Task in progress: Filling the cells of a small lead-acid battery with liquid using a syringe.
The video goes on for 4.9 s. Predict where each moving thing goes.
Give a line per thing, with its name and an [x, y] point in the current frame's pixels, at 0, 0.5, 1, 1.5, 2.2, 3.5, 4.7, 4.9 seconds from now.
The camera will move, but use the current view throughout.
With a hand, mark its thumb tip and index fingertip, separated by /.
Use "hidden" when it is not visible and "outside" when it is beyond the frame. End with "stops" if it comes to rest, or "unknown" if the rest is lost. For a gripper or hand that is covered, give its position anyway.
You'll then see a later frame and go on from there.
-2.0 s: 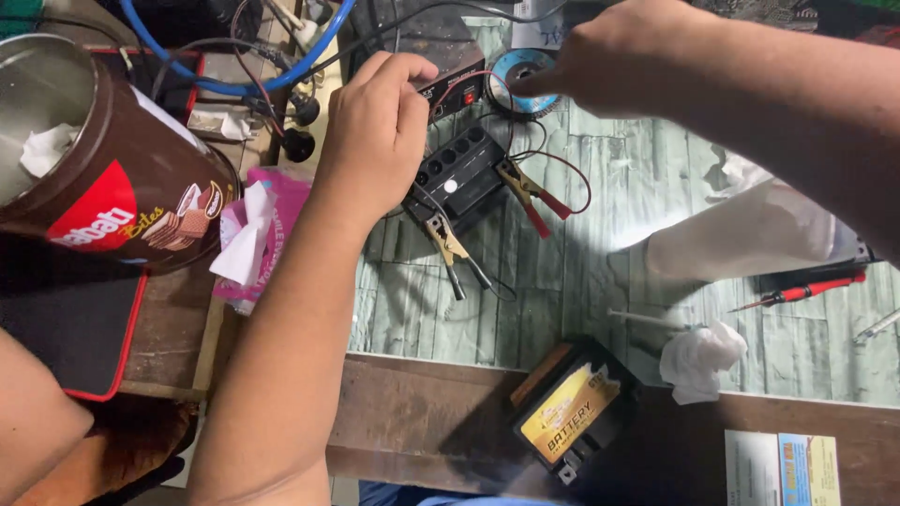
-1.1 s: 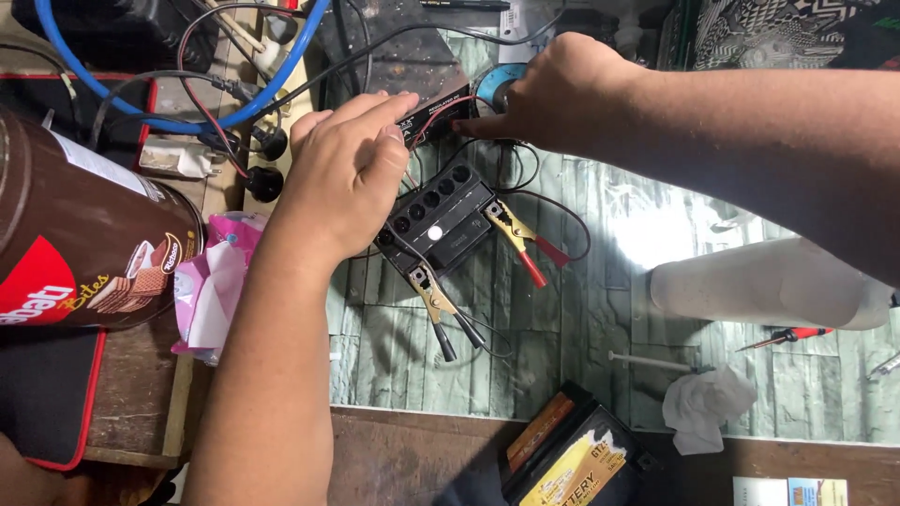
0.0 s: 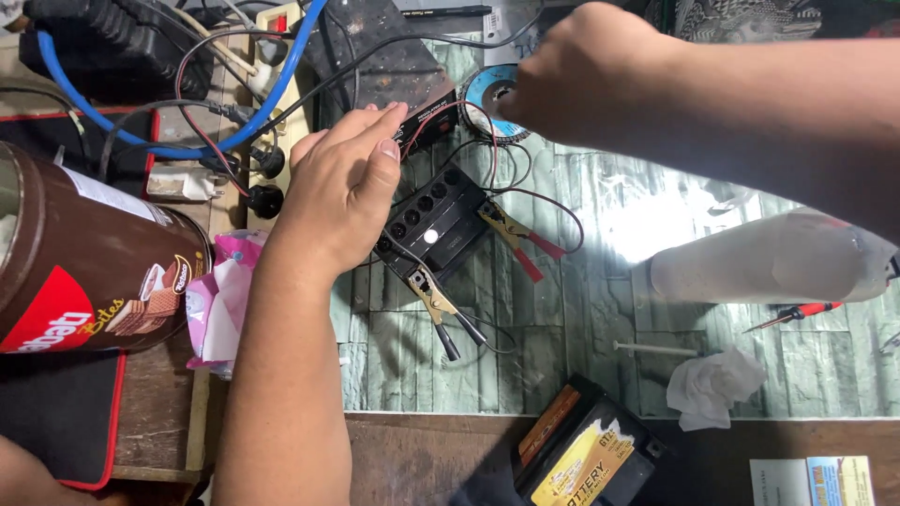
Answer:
red alligator clamp: [517, 238] [517, 238] [512, 238] [507, 225] [520, 223] [537, 287] [545, 289] [545, 289]
black alligator clamp: [440, 311] [440, 311] [440, 311] [432, 297] [423, 302] [278, 374] [377, 368] [385, 370]
left hand: [386, 138]/[408, 108] [340, 198]/[344, 244] [503, 329]/[418, 361] [487, 318]/[442, 356] [457, 334]/[443, 369] [351, 412]/[382, 429] [401, 427]/[388, 426] [403, 437]/[374, 460]
right hand: [571, 90]/[556, 104] [574, 332]/[539, 253] [527, 286]/[563, 248] [515, 264]/[559, 250] [534, 256]/[570, 255] [550, 316]/[574, 267] [709, 430]/[695, 394] [707, 434]/[689, 395]

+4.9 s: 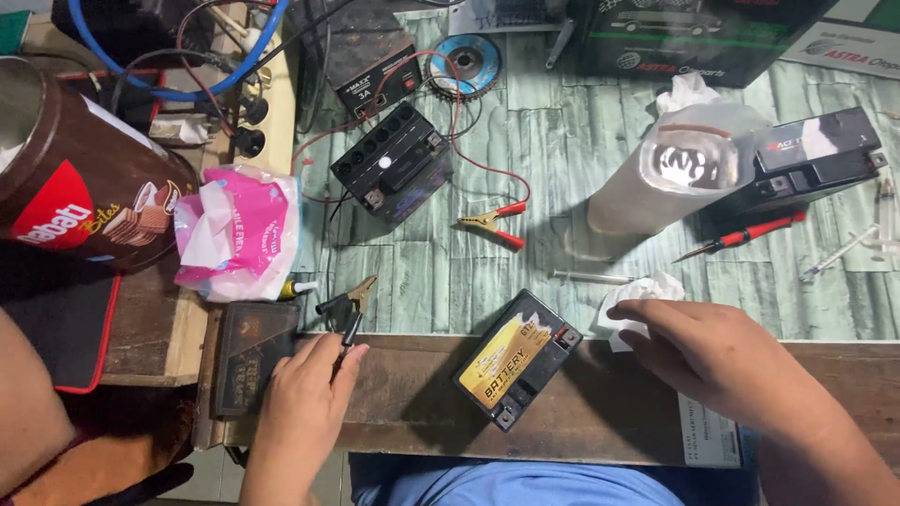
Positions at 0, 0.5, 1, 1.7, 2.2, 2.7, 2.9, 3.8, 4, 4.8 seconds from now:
black battery with six open cells: [391, 163] [391, 163] [402, 154] [413, 152] [407, 152] [470, 39] [564, 46] [604, 103] stops
black alligator clamp: [352, 302] [388, 280] stops
left hand: [362, 354]/[336, 375] [324, 357]/[301, 333] [430, 182]/[367, 106] [425, 194]/[380, 150] [426, 191]/[378, 148] [477, 92]/[433, 45] [555, 105]/[521, 46] [594, 147]/[576, 95] [593, 148]/[577, 92] [617, 139]/[582, 23]
right hand: [632, 347]/[617, 315] [618, 352]/[599, 310] [614, 339]/[599, 301] [607, 347]/[594, 306] [606, 343]/[593, 304] [607, 346]/[598, 309] [607, 347]/[597, 312] [615, 357]/[596, 317] stops

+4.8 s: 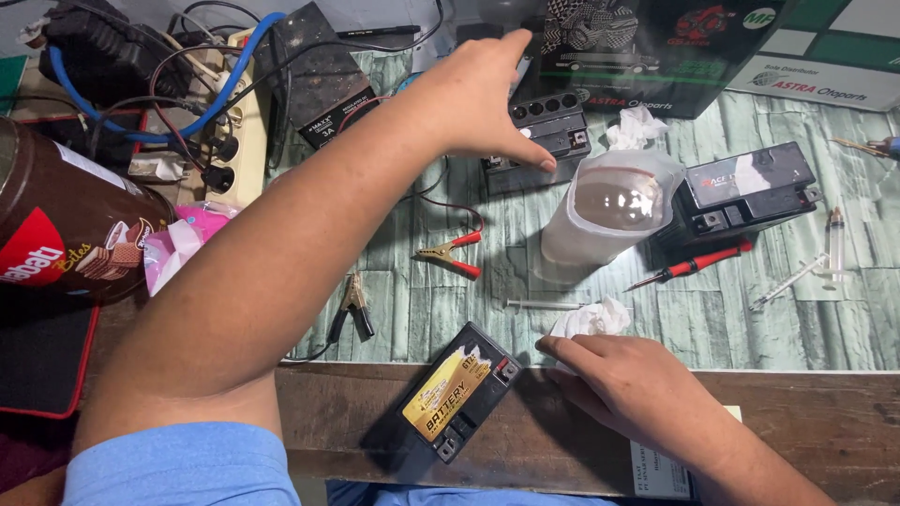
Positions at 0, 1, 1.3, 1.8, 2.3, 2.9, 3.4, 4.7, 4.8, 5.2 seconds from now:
black battery with six open cells: [541, 138] [524, 142] [524, 142] [524, 142] [524, 142] [524, 142] [524, 142] [515, 155] [513, 156] [505, 167]
red alligator clamp: [449, 253] [449, 253] [448, 252] [429, 249] [392, 223] [354, 207] hidden [347, 215] stops
black alligator clamp: [352, 305] [352, 305] [333, 286] [323, 238] [325, 219] [318, 213] [303, 225] stops
left hand: [555, 176]/[521, 67] [364, 334]/[323, 326] [329, 305]/[318, 309] [316, 258]/[302, 257] [303, 238]/[302, 244] [292, 233]/[294, 235] [398, 190]/[392, 191] [505, 211]/[475, 80] [505, 217]/[469, 85] [506, 226]/[454, 101]
right hand: [564, 384]/[548, 345] [504, 302]/[495, 275] [472, 282]/[479, 250] [446, 267]/[464, 260] [412, 245]/[421, 250] [400, 251]/[377, 219] [554, 346]/[512, 325] [524, 425]/[531, 340] [490, 458]/[523, 340] [445, 462]/[529, 354]

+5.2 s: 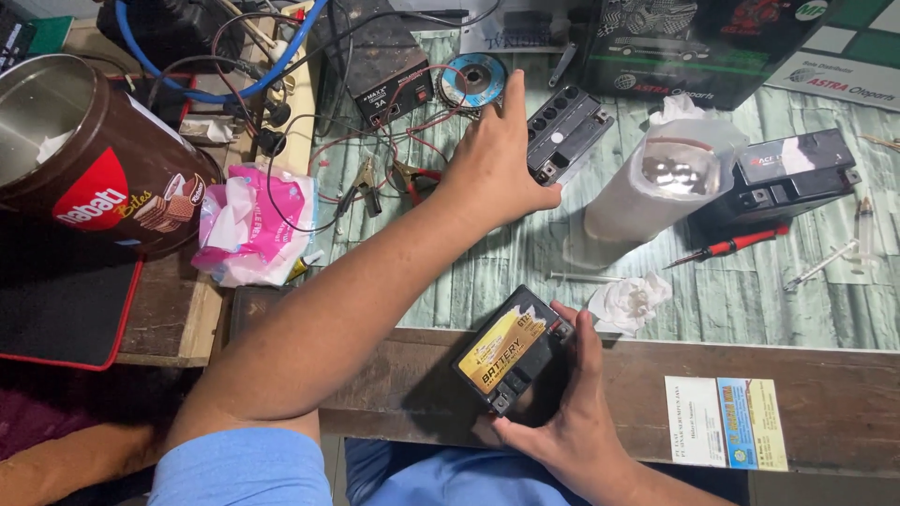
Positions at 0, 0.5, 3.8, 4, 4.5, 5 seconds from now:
black battery with six open cells: [562, 138] [559, 140] [547, 325] stops
battery with yellow label: [513, 349] [529, 363] hidden hidden [648, 304] [512, 194]
left hand: [560, 195]/[518, 71] [558, 202]/[519, 81] [493, 383]/[462, 268] [498, 403]/[461, 287] [569, 440]/[474, 264] [521, 287]/[452, 179]
right hand: [493, 418]/[588, 310] [511, 431]/[614, 324] unknown

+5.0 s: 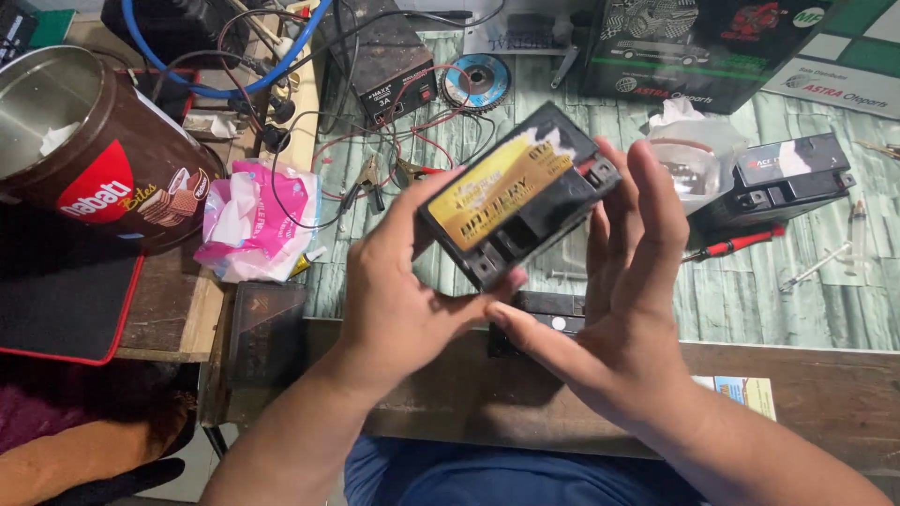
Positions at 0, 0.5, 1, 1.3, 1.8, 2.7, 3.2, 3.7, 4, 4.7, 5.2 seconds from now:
battery with yellow label: [517, 194] [514, 145] [535, 168] [534, 164] stops
thin plastic syringe: [581, 267] [581, 267] [581, 267] [581, 267] [626, 272] [730, 282] [742, 285] [742, 263] [793, 264] outside [848, 272]
crumpled white tissue: [633, 298] [633, 298] [670, 319] [600, 264] [621, 289] [640, 268] [639, 268] [642, 264] [583, 196] [482, 171] [392, 209]
left hand: [524, 285]/[458, 179] [521, 202]/[481, 138] [535, 217]/[504, 152] [534, 214]/[504, 150] [534, 214]/[503, 149] [500, 209]/[492, 143] [586, 308]/[612, 194] [618, 263]/[629, 268] [573, 217]/[597, 236] [471, 153]/[484, 120] [391, 214]/[398, 200]
right hand: [506, 315]/[647, 160] [639, 349]/[616, 300] [674, 330]/[698, 340] [624, 307]/[592, 270] [627, 292]/[626, 278] [696, 286]/[716, 279] [731, 300]/[752, 282] [754, 283]/[754, 268] [799, 284]/[797, 272] outside/[894, 325] [863, 336]/[856, 322]

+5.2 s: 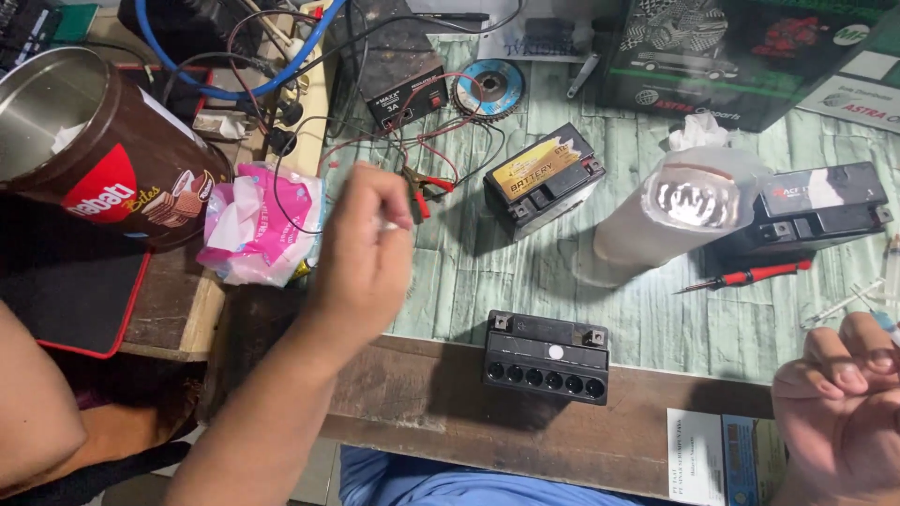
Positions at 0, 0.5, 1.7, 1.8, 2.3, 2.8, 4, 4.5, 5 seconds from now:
black battery with six open cells: [548, 358] [548, 358] [619, 317] [629, 310] [649, 300] [658, 307] stops
thin plastic syringe: [886, 322] [862, 324] outside outside [880, 176] [699, 266] [666, 278] stops
crumpled white tissue: [390, 224] [65, 118] hidden hidden hidden hidden hidden hidden hidden
left hand: [389, 227]/[396, 215] [108, 191]/[43, 82] [568, 361]/[585, 224] [577, 353]/[594, 219] [615, 344]/[618, 211] [660, 276]/[669, 235] [641, 294]/[703, 227] stops
right hand: [899, 390]/[891, 372] [893, 383]/[866, 348] outside outside [838, 207]/[862, 161] [704, 285]/[754, 238] [678, 296]/[682, 278] [679, 283]/[682, 279] [681, 285]/[684, 283]

